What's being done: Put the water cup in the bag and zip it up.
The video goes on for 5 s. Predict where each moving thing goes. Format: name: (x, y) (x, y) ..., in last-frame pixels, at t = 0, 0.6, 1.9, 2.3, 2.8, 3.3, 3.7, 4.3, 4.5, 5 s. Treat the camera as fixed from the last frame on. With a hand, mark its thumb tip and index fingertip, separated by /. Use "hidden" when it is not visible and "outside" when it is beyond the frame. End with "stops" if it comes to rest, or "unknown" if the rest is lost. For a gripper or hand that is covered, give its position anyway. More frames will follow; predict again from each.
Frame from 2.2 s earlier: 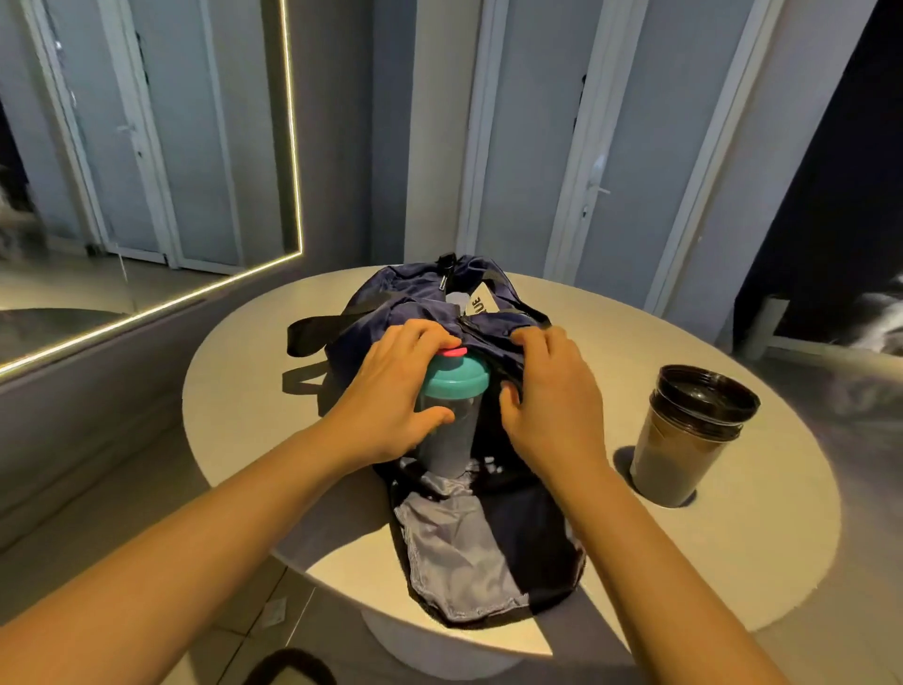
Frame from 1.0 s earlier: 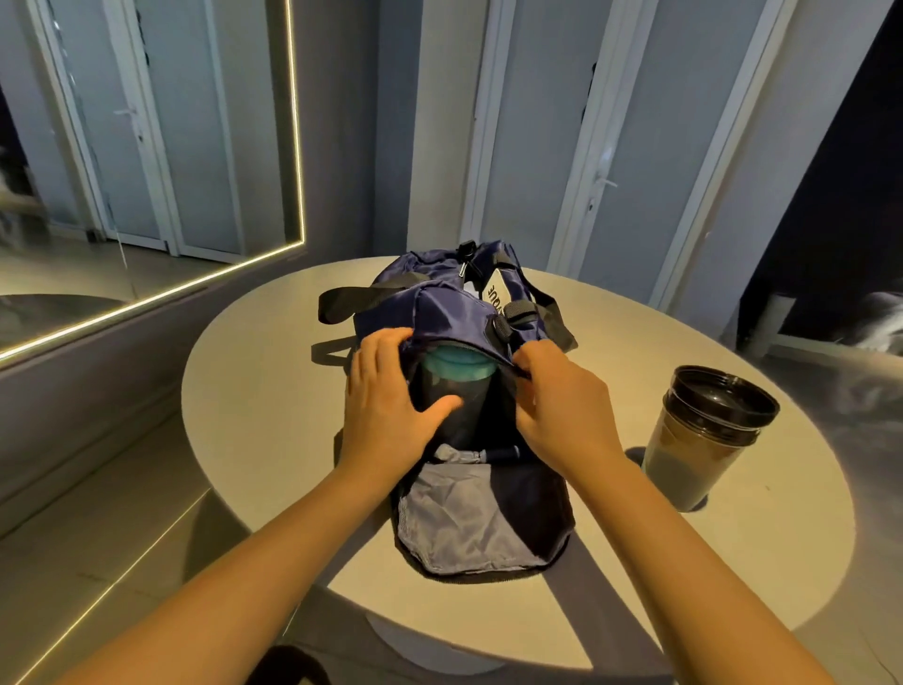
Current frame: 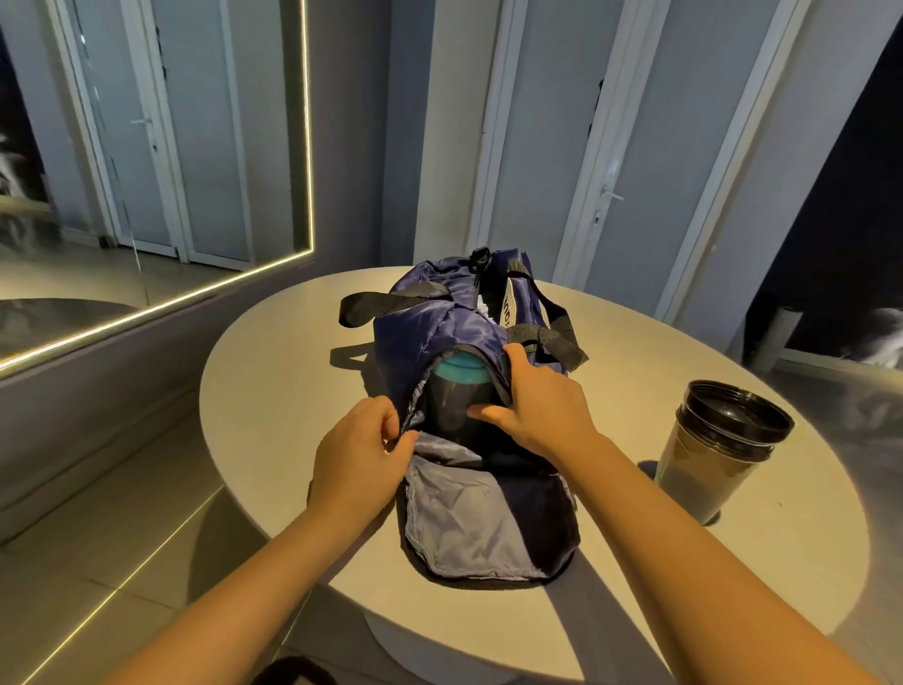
navy duffel bag: (466, 395) (464, 389) (489, 387) stops
smoky translucent shaker cup: (708, 466) (708, 466) (710, 464) (686, 517) (717, 503) (678, 498) (655, 520) (675, 526) (678, 528) (659, 515)
black shaker lid: (738, 412) (738, 412) (728, 410) (712, 442) (667, 381) (629, 439) (577, 456) (586, 487) (589, 490) (572, 476)
left hand: (416, 430)/(395, 440) (452, 443)/(443, 442) (483, 396)/(478, 322) (742, 503)/(652, 386) (716, 420)/(636, 357) (667, 492)/(600, 404) (599, 478)/(579, 441) (610, 497)/(582, 465) (607, 503)/(583, 468) (612, 513)/(574, 455)
right hand: (467, 403)/(505, 355) (465, 395)/(508, 363) (658, 458)/(757, 419) (636, 520)/(699, 476) (667, 510)/(727, 477) (645, 534)/(702, 467) (644, 553)/(654, 495) (680, 555)/(696, 503) (678, 560)/(702, 502) (698, 544)/(695, 496)

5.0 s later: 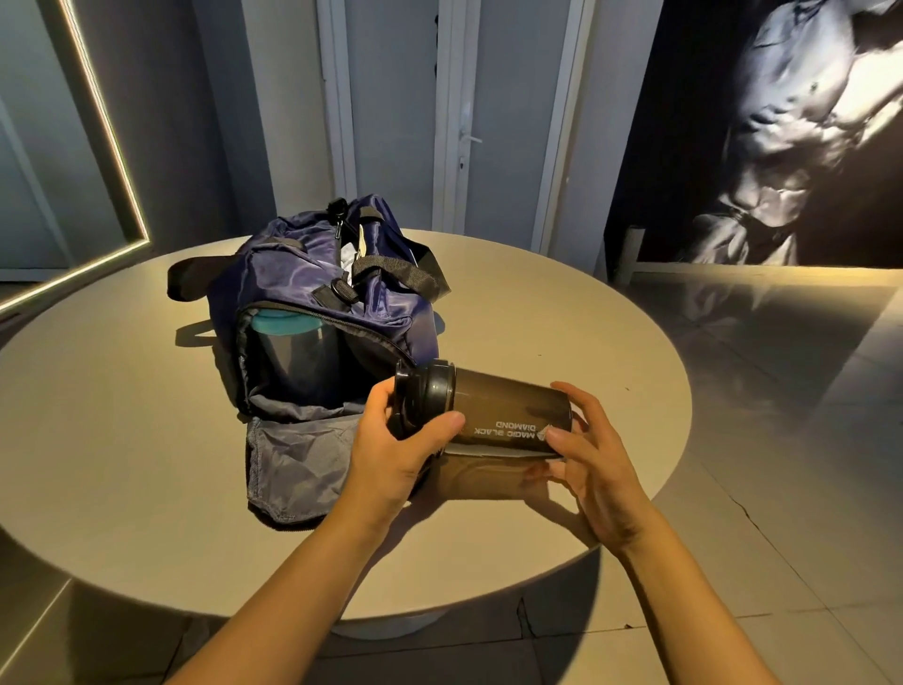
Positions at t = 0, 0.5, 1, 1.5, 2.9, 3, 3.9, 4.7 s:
smoky translucent shaker cup: (505, 412) (508, 410) (503, 415) (504, 420) (500, 419) (502, 421) (501, 438) (481, 421)
black shaker lid: (423, 400) (427, 398) (421, 397) (424, 394) (417, 392) (420, 393) (428, 398) (439, 367)
left hand: (461, 423)/(430, 381) (473, 421)/(430, 382) (453, 417)/(422, 379) (454, 415)/(424, 379) (443, 408)/(420, 377) (446, 410)/(422, 377) (447, 417)/(431, 385) (465, 420)/(439, 327)
right hand: (547, 429)/(544, 390) (553, 412)/(534, 412) (556, 412)/(530, 404) (545, 419)/(525, 416) (532, 426)/(522, 421) (535, 428)/(521, 426) (540, 429)/(516, 440) (494, 464)/(502, 415)

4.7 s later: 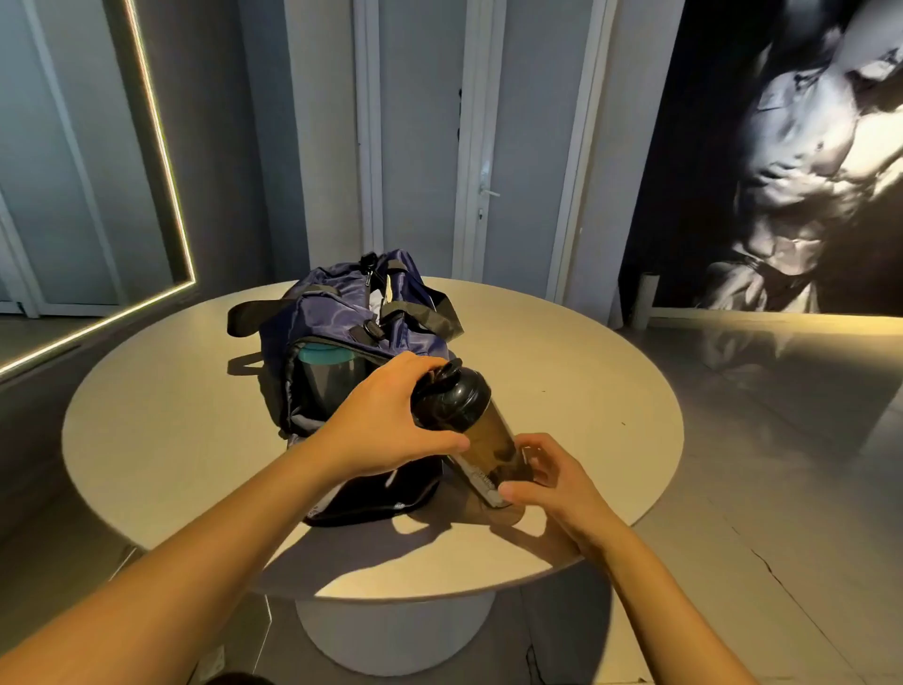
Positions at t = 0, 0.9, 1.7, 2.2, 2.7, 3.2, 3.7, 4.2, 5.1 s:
navy duffel bag: (360, 364) (359, 365) (338, 375) (336, 373) (336, 375) (339, 376) (345, 378) (349, 372) (350, 369)
smoky translucent shaker cup: (485, 445) (340, 395) (356, 405) (361, 400) (363, 395) (365, 386) stops
black shaker lid: (451, 397) (315, 348) (343, 364) (356, 361) (354, 356) (359, 350) stops
left hand: (471, 440)/(452, 365) (333, 413)/(331, 327) (348, 417)/(349, 346) (361, 406)/(347, 349) (370, 395)/(337, 351) (367, 385)/(347, 317) (337, 393)/(318, 313) (337, 394)/(307, 305) (317, 368)/(311, 328)
right hand: (495, 482)/(505, 442) (408, 378)/(415, 362) (396, 340)/(400, 346) (386, 341)/(390, 345) (391, 353)/(402, 358) (397, 364)/(400, 367) (348, 398)/(410, 320) (380, 398)/(419, 325) (392, 355)/(392, 340)

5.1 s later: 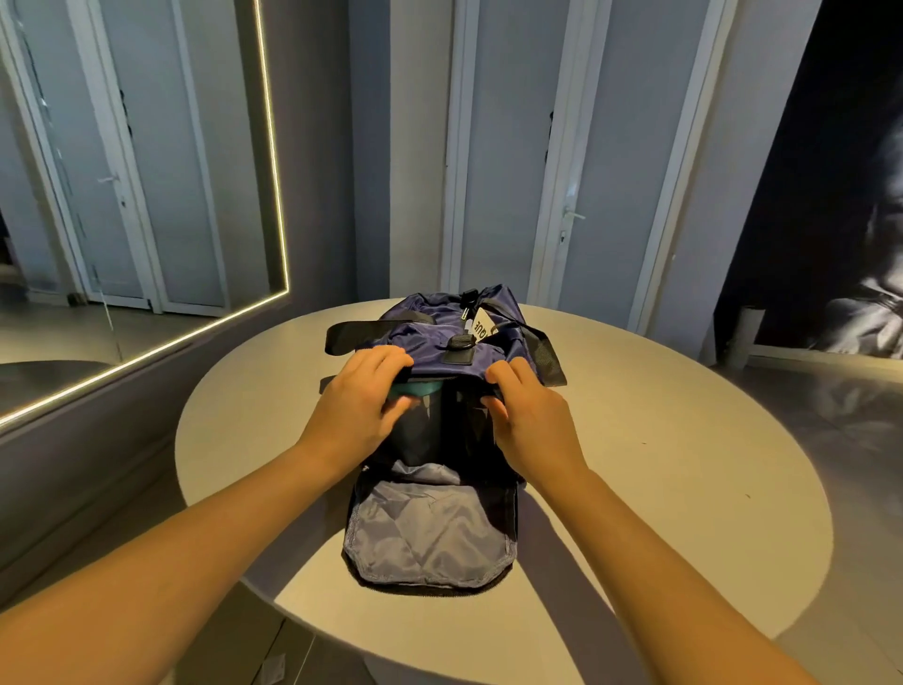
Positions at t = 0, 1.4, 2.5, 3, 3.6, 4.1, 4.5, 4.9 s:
navy duffel bag: (444, 410) (461, 400) (443, 405) (473, 416) (473, 423) (454, 430) (448, 434) (462, 430)
left hand: (410, 404)/(408, 363) (481, 400)/(480, 394) (492, 393)/(469, 392) (575, 439)/(574, 407) (521, 402)/(514, 416) (388, 415)/(374, 438) (361, 465)/(348, 495) (369, 500)/(339, 524)
right hand: (488, 397)/(490, 381) (525, 481)/(525, 496) (529, 483)/(525, 507) (581, 413)/(578, 444) (538, 434)/(550, 437) (448, 442)/(462, 408) (432, 417)/(446, 415) (513, 388)/(521, 365)

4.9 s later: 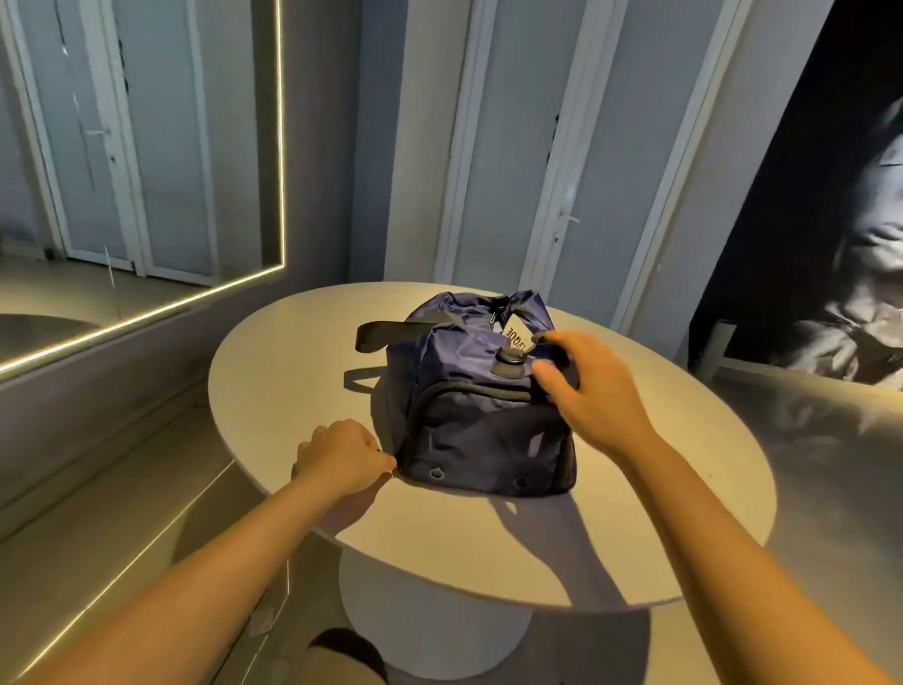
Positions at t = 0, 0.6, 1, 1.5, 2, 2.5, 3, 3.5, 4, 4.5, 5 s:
navy duffel bag: (483, 395) (452, 404) (442, 401) (445, 407) (441, 419) (450, 416) (463, 429) (471, 423) (477, 424) (489, 416) (520, 420)
left hand: (392, 453)/(367, 470) (442, 340)/(423, 328) (410, 361)/(399, 334) (474, 434)/(466, 418) (466, 442)/(466, 429) (550, 339)/(542, 347) (622, 366)/(592, 365) (535, 307)/(520, 307) (522, 301)/(503, 312) (398, 256)/(387, 267) (390, 314)/(357, 296)
right hand: (533, 361)/(539, 344) (507, 363)/(479, 356) (515, 390)/(493, 379) (504, 442)/(490, 451) (547, 357)/(564, 352) (606, 326)/(602, 338) (635, 330)/(620, 341) (657, 339)/(646, 359) (543, 317)/(549, 321) (574, 322)/(582, 327) (672, 362)/(712, 335)

